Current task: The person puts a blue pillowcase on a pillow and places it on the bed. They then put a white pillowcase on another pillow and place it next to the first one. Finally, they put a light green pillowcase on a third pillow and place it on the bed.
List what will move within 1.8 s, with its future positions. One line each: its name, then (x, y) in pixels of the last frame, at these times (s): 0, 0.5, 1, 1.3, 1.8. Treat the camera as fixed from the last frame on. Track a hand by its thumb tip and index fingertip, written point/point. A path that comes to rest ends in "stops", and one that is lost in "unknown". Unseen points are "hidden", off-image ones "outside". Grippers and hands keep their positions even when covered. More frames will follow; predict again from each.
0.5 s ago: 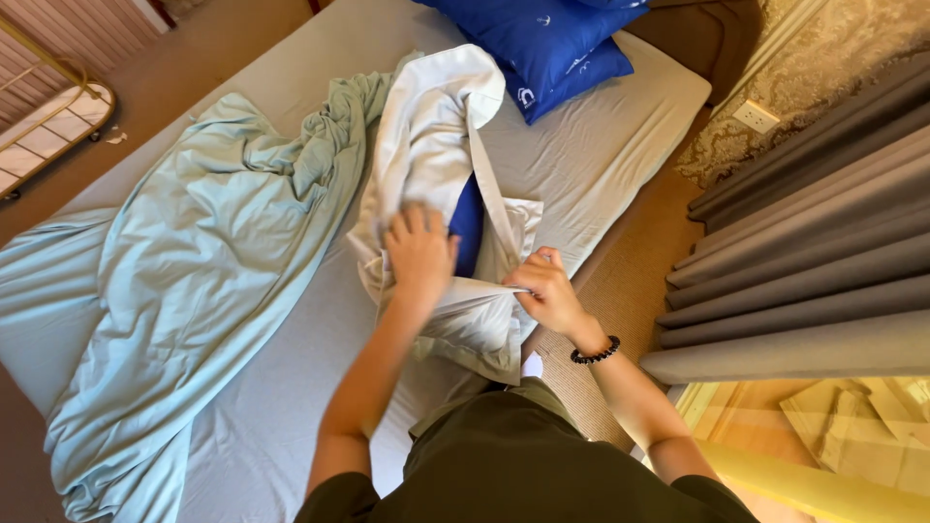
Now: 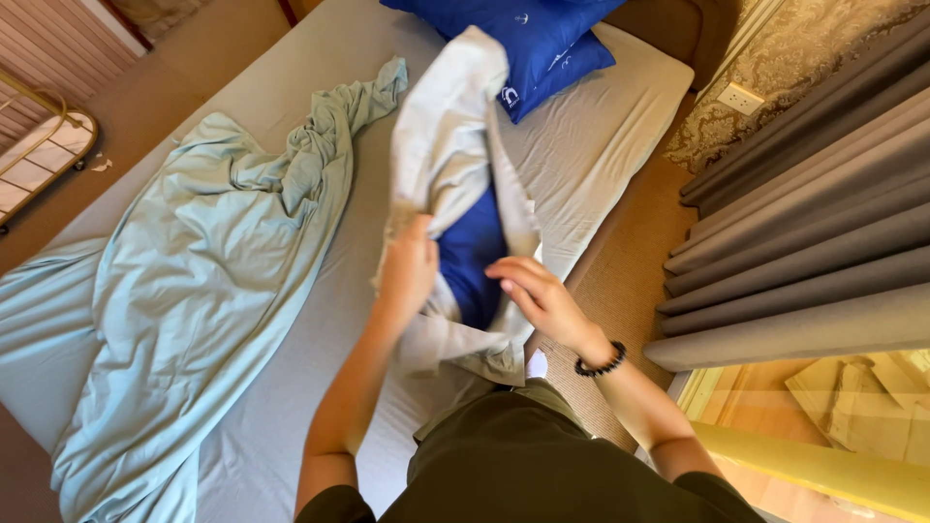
white pillowcase: (450, 182) (480, 214) (511, 219) (516, 223) (532, 209)
blue pillow: (471, 250) (524, 235) (551, 251) (563, 256) (579, 260)
left hand: (429, 238)/(431, 219) (494, 288)/(506, 273) (510, 308)/(513, 290) (531, 339)/(536, 333) (520, 338)/(524, 331)
right hand: (496, 294)/(487, 281) (501, 301)/(496, 293) (535, 300)/(528, 296) (565, 282)/(554, 279) (631, 260)/(620, 259)

